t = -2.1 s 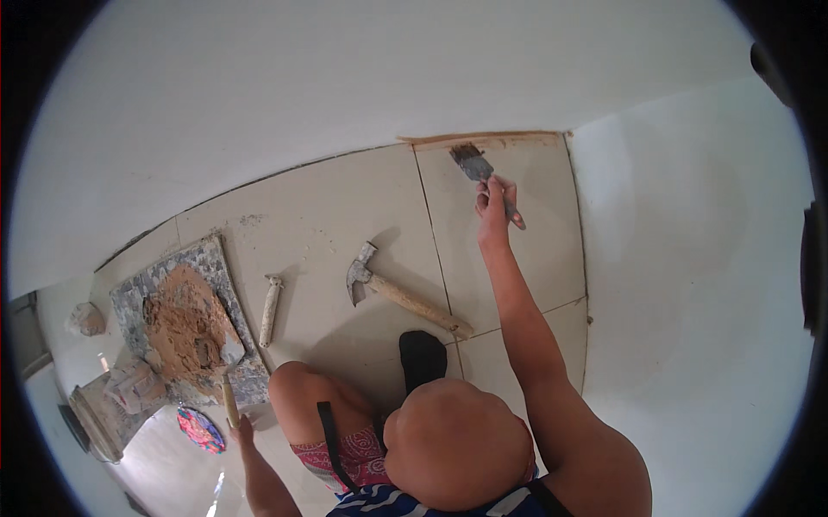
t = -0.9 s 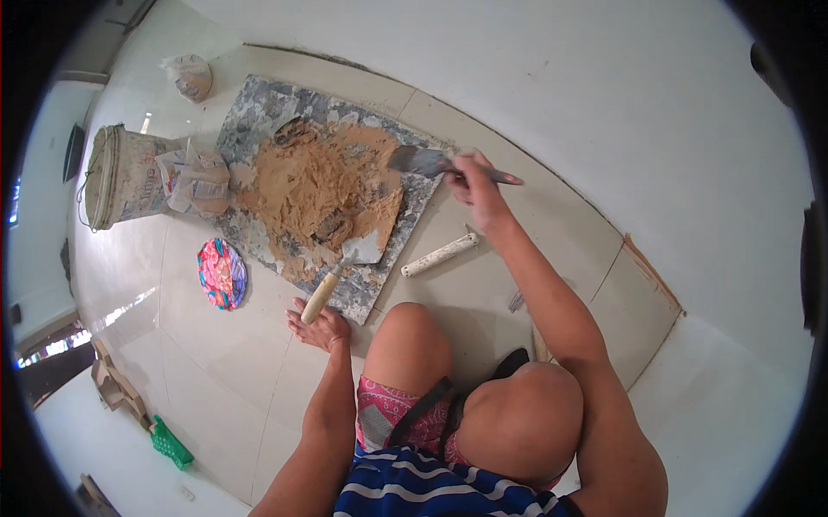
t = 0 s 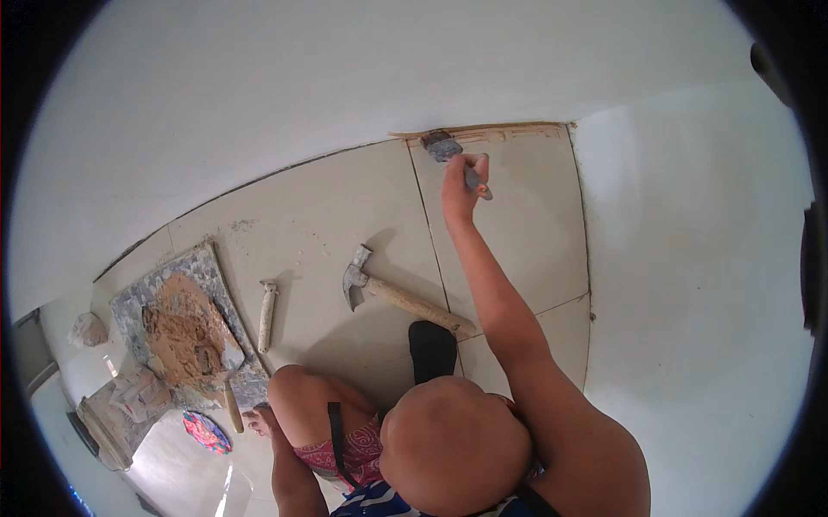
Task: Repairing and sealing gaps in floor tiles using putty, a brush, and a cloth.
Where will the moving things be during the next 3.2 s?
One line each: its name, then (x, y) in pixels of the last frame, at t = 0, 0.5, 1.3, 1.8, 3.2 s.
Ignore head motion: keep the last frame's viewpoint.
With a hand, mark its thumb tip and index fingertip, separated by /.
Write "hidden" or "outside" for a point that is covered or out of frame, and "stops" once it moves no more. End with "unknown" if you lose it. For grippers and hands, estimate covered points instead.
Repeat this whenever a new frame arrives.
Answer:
paintbrush with dark grey handle: (455, 160) (452, 156) (432, 158) (434, 156) (508, 144)
right hand: (458, 156)/(459, 163) (460, 150)/(460, 158) (433, 152)/(437, 159) (424, 154)/(438, 153) (501, 138)/(512, 151)

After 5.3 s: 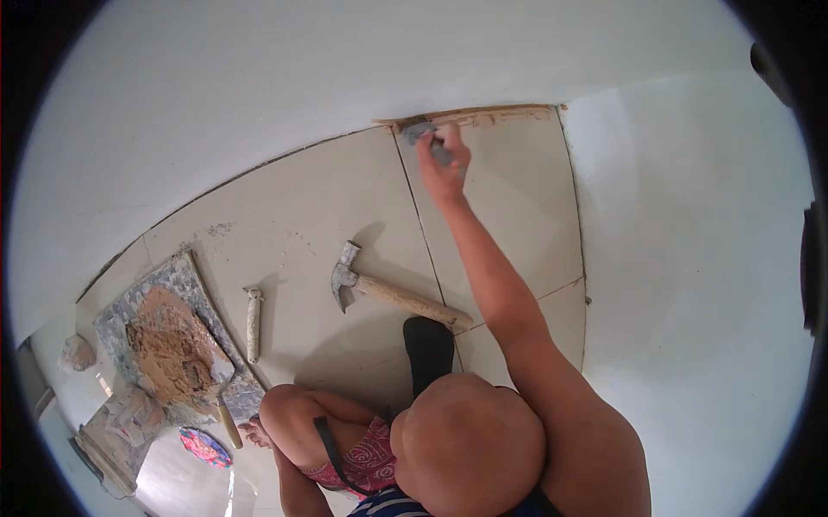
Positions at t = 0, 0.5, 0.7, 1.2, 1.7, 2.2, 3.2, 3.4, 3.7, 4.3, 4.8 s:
paintbrush with dark grey handle: (431, 141) (463, 137) (507, 129) (570, 123) (568, 122) (531, 131) (560, 128) (525, 131) (498, 136) (426, 147) (490, 123)
right hand: (437, 131)/(446, 141) (466, 127)/(473, 130) (504, 120)/(512, 123) (566, 114)/(571, 125) (570, 113)/(575, 126) (541, 122)/(544, 133) (560, 118)/(560, 129) (515, 121)/(521, 130) (492, 127)/(494, 136) (429, 132)/(438, 136) (495, 110)/(500, 119)

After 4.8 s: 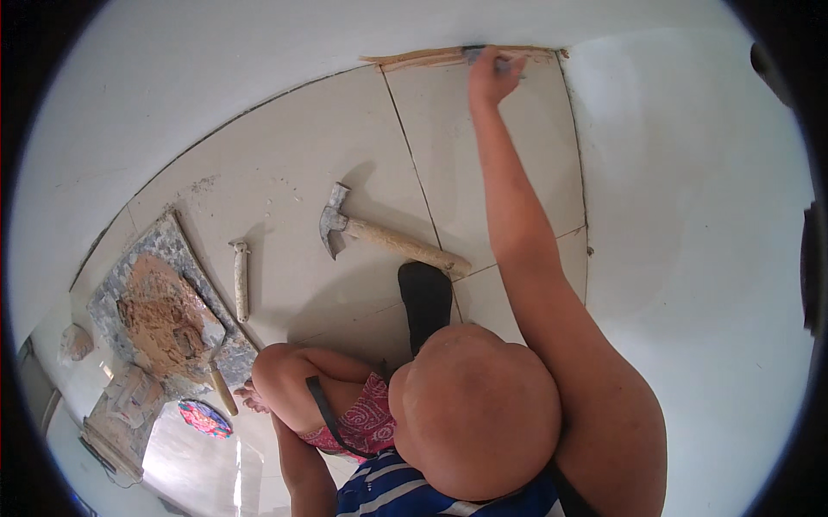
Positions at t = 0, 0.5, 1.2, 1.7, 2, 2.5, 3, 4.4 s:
paintbrush with dark grey handle: (489, 59) (452, 80) (422, 77) (466, 82) (485, 93) (503, 102) (505, 107) (409, 82)
pointed trowel with wooden handle: (211, 345) (211, 345) (211, 345) (211, 345) (207, 309) (215, 291) stops
right hand: (494, 47)/(500, 56) (453, 65)/(457, 77) (421, 63)/(430, 74) (472, 71)/(476, 79) (494, 85)/(488, 96) (513, 96)/(506, 104) (513, 101)/(511, 110) (410, 69)/(415, 80)

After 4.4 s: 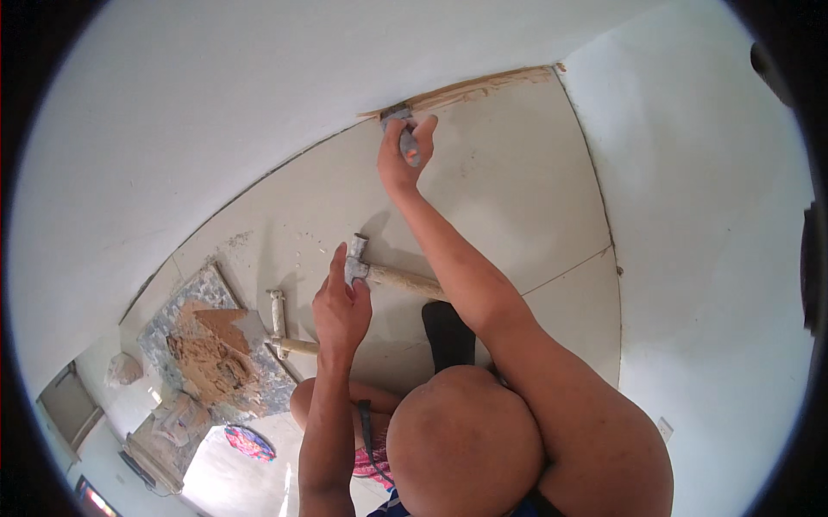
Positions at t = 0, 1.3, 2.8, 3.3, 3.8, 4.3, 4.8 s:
paintbrush with dark grey handle: (404, 132) (422, 117) (431, 135) (387, 139) (408, 146) (412, 148) (236, 346)
left hand: (357, 287)/(342, 249) (372, 311)/(361, 276) (369, 316)/(355, 283) (371, 320)/(359, 288) (370, 318)/(359, 287) (359, 318)/(344, 289) (361, 340)/(354, 319)
right hand: (402, 120)/(409, 128) (418, 102)/(423, 110) (434, 126)/(440, 133) (385, 132)/(396, 129) (402, 139)/(412, 138) (409, 140)/(419, 143) (232, 353)/(237, 340)

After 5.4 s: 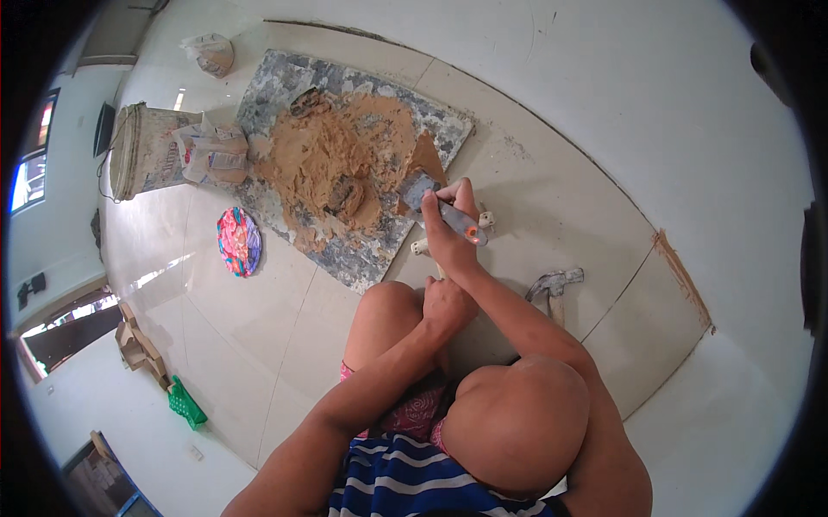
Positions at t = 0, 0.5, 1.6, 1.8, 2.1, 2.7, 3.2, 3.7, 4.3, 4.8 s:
paintbrush with dark grey handle: (436, 203) (554, 224) (646, 278) (648, 273) (644, 264) (648, 278) (672, 297) (683, 323) (693, 329) (700, 341)
left hand: (472, 291)/(466, 294) (467, 284)/(459, 282) (456, 279)/(454, 271) (456, 279)/(454, 272) (453, 278)/(452, 271) (455, 278)/(453, 272) (454, 279)/(453, 272) (451, 275)/(449, 267) stops
right hand: (430, 192)/(443, 201) (561, 231)/(562, 217) (653, 284)/(651, 280) (654, 280)/(654, 276) (648, 265)/(650, 261) (649, 282)/(652, 276) (682, 299)/(674, 300) (690, 326)/(683, 325) (700, 330)/(695, 332) (705, 340)/(698, 344)

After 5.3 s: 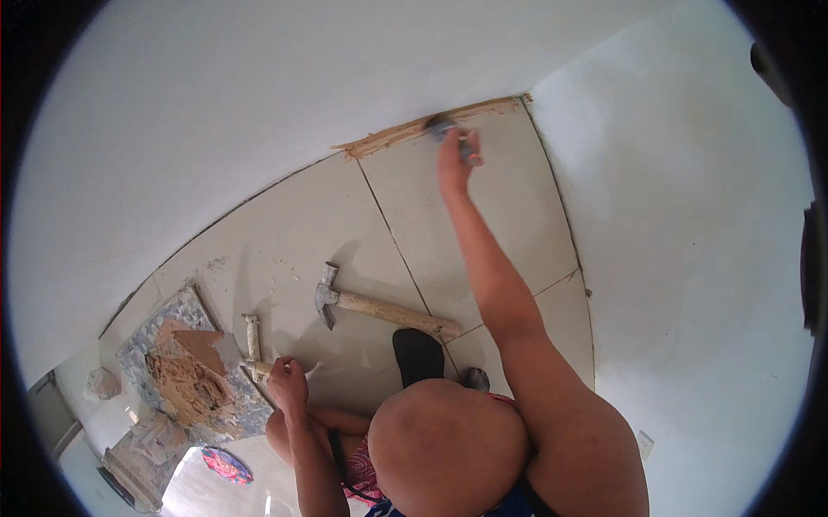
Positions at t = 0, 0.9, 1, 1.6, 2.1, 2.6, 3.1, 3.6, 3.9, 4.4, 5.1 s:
paintbrush with dark grey handle: (454, 136) (538, 130) (533, 136) (250, 341) (193, 412) (227, 437) (246, 437) (249, 430) stops
left hand: (292, 364)/(291, 361) (295, 359)/(293, 355) (293, 360)/(291, 355) (259, 364)/(280, 350) (222, 409)/(225, 410) (250, 430)/(248, 431) (271, 430)/(269, 435) (271, 423)/(270, 427) (248, 438)/(243, 441) (243, 387)/(242, 384) (219, 463)/(206, 452)
right hand: (457, 127)/(454, 131) (538, 120)/(538, 125) (532, 131)/(532, 135) (295, 350)/(272, 342) (359, 327)/(330, 323) (365, 306)/(338, 300) (345, 312)/(319, 307) (344, 307)/(319, 301) (354, 297)/(329, 291) (350, 285)/(331, 268) (448, 217)/(437, 195)

